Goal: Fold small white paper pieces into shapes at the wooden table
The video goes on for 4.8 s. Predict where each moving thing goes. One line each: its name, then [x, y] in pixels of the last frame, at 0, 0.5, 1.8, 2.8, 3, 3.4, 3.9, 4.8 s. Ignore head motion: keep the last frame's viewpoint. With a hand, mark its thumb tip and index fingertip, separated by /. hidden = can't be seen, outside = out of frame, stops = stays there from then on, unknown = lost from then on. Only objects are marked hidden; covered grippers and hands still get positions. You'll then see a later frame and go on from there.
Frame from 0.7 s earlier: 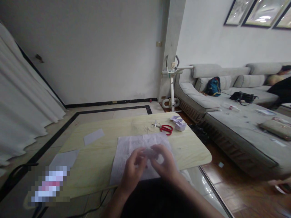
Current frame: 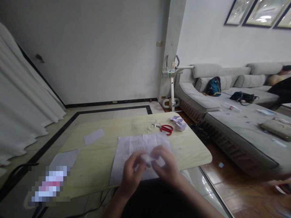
left hand: [144, 160]/[145, 154] [143, 156]/[145, 153] [145, 159]/[149, 159] [149, 157]/[149, 160] [148, 156]/[148, 160] [152, 158]/[152, 166] [150, 158]/[150, 167] [153, 162]/[153, 174]
right hand: [153, 160]/[151, 159] [154, 164]/[149, 159] [156, 166]/[149, 161] [149, 155]/[150, 158] [149, 154]/[150, 156] [151, 151]/[153, 156] [151, 154]/[150, 160] [152, 160]/[155, 167]

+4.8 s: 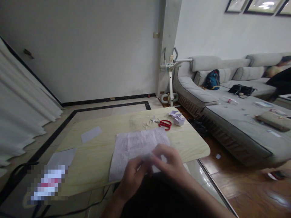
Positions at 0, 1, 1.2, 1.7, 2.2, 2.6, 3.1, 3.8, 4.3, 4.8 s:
small folded white paper: [147, 157] [151, 159] [151, 158] [149, 155] [148, 156] [148, 158] [150, 158] [147, 151] [147, 153] [147, 155]
left hand: [151, 158]/[152, 169] [152, 162]/[151, 175] [154, 161]/[153, 175] [148, 157]/[147, 170] [144, 153]/[145, 152] [146, 156]/[146, 154] [149, 155]/[150, 158] [143, 153]/[145, 150] [144, 155]/[145, 150] [144, 154]/[145, 155]
right hand: [150, 155]/[153, 163] [153, 150]/[157, 160] [152, 151]/[156, 159] [152, 148]/[155, 156] [151, 153]/[153, 161] [153, 154]/[152, 158] [152, 152]/[153, 157] [150, 150]/[152, 149] [150, 153]/[148, 150] [150, 154]/[148, 153]

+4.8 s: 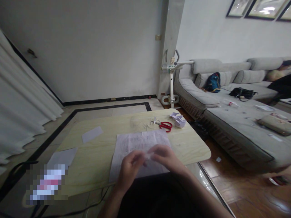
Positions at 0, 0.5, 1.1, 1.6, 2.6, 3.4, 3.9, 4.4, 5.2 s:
small folded white paper: [147, 156] [148, 156] [149, 156] [150, 158] [148, 162] [150, 162] [148, 159] [147, 159] [146, 154]
left hand: [144, 155]/[145, 156] [145, 157]/[147, 155] [146, 153]/[147, 162] [150, 158]/[150, 168] [145, 157]/[142, 168] [148, 159]/[146, 173] [145, 155]/[147, 168] [145, 154]/[144, 162] [143, 150]/[143, 153]
right hand: [150, 156]/[149, 154] [150, 153]/[150, 153] [150, 152]/[150, 145] [149, 150]/[154, 158] [148, 157]/[155, 165] [149, 155]/[156, 164] [148, 154]/[153, 164] [146, 156]/[151, 160] [147, 155]/[153, 162]

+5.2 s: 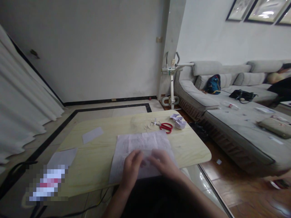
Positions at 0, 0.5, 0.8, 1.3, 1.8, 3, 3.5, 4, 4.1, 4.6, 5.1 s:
left hand: [143, 151]/[144, 154] [146, 160]/[149, 151] [142, 153]/[143, 155] [143, 153]/[143, 151] [142, 154]/[144, 149] [145, 155]/[146, 151] [146, 153]/[147, 153] [144, 153]/[146, 152] [143, 153]/[145, 153] [144, 156]/[143, 152] [143, 157]/[144, 159]
right hand: [148, 156]/[153, 164] [150, 152]/[154, 160] [153, 151]/[154, 152] [148, 162]/[146, 153] [148, 161]/[146, 155] [150, 158]/[148, 149] [151, 156]/[149, 148] [150, 159]/[148, 147] [149, 158]/[148, 148] [150, 155]/[150, 153] [151, 155]/[154, 151]

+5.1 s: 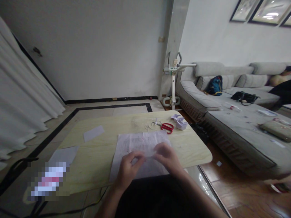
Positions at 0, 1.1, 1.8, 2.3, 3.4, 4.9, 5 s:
left hand: [143, 157]/[144, 158] [144, 154]/[146, 158] [147, 155]/[150, 156] [146, 152]/[148, 155] [147, 154]/[146, 152] [144, 152]/[146, 159] [144, 151]/[146, 159]
right hand: [152, 155]/[154, 151] [150, 158]/[150, 154] [150, 153]/[150, 156] [149, 153]/[149, 159] [152, 150]/[155, 153] [148, 155]/[152, 159] [149, 154]/[152, 159]

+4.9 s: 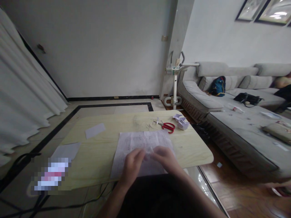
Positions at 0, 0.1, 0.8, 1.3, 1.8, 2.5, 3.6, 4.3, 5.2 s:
left hand: [145, 150]/[147, 158] [145, 150]/[146, 158] [144, 150]/[145, 160] [148, 152]/[147, 159] [149, 158]/[151, 157] [151, 158]/[154, 159] [146, 156]/[151, 151] stops

